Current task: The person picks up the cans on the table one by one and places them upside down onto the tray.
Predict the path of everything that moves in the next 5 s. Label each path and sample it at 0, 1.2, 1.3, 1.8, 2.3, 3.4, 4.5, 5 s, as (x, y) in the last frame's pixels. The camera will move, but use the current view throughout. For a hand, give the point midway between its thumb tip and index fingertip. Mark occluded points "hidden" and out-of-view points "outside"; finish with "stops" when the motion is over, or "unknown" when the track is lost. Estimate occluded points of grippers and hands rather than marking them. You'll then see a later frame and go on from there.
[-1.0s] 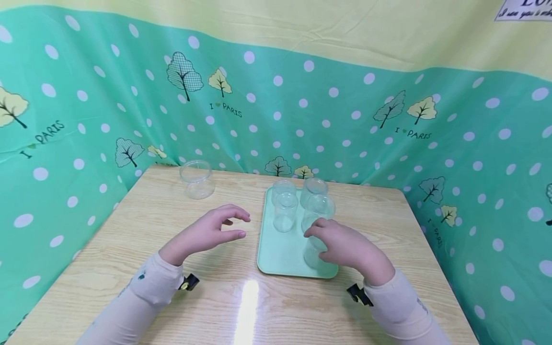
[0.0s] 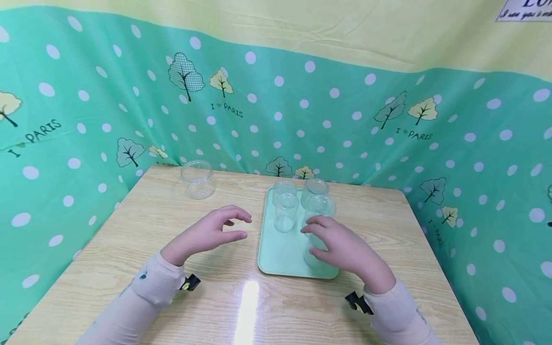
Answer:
left hand: (245, 231) (245, 231) (246, 231) (247, 231) (248, 234) (237, 220) (213, 189) (208, 180)

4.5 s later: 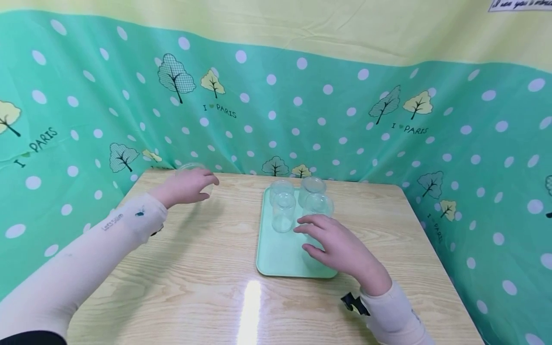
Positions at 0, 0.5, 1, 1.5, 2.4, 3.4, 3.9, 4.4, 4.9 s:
wide clear plastic can: (193, 179) (193, 179) (193, 179) (193, 179) (196, 183) (197, 185) (205, 185) (219, 179) (228, 183)
left hand: (208, 192) (203, 182) (201, 175) (203, 173) (202, 176) (200, 178) (205, 177) (214, 173) (219, 178)

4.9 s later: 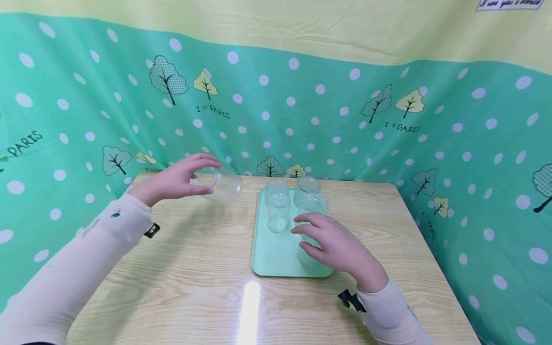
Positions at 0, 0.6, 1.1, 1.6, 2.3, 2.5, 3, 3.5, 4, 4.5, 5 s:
wide clear plastic can: (220, 183) (223, 182) (226, 183) (226, 192) (229, 200) (229, 201) (229, 202) (232, 205) (242, 210) (251, 216) (257, 221)
left hand: (212, 179) (206, 174) (205, 179) (203, 188) (207, 198) (207, 200) (206, 202) (210, 204) (221, 210) (228, 216) (234, 221)
right hand: (294, 241) (295, 240) (297, 238) (300, 236) (304, 232) (304, 231) (304, 227) (304, 222) (298, 223) (295, 222) (293, 224)

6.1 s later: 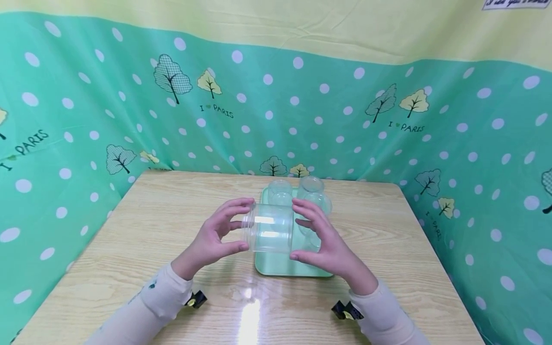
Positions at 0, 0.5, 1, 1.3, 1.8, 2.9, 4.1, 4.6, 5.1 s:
wide clear plastic can: (270, 228) (269, 228) (269, 228) (269, 228) (267, 228) (266, 230) (271, 231) (273, 237) (275, 243)
left hand: (245, 229) (245, 230) (245, 229) (245, 229) (243, 230) (234, 230) (225, 227) stops
right hand: (289, 234) (284, 236) (284, 235) (284, 235) (281, 233) (276, 234) (269, 231) (268, 235) (268, 237)

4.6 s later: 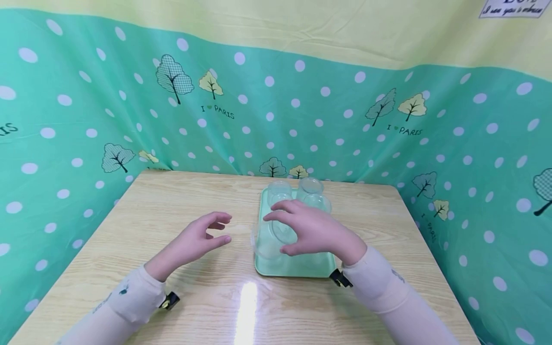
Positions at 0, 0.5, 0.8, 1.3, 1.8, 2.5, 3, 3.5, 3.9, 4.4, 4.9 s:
wide clear plastic can: (275, 239) (277, 244) (277, 245) (278, 248) stops
right hand: (270, 237) (270, 238) (270, 239) (270, 243) (270, 244) (269, 245) (267, 246) stops

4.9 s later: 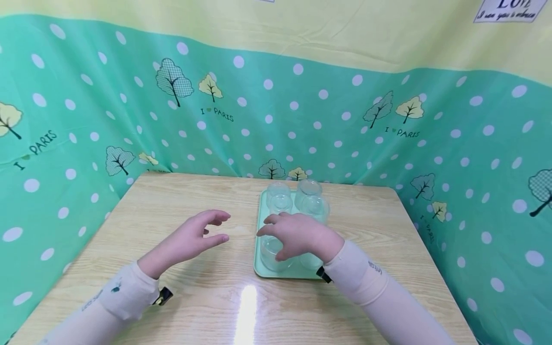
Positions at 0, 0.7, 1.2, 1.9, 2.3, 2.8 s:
left hand: (224, 228) (228, 232) (231, 234) (234, 235) (238, 237) (242, 238)
right hand: (264, 249) (261, 242) (268, 239) (272, 235) (278, 236) (286, 238)

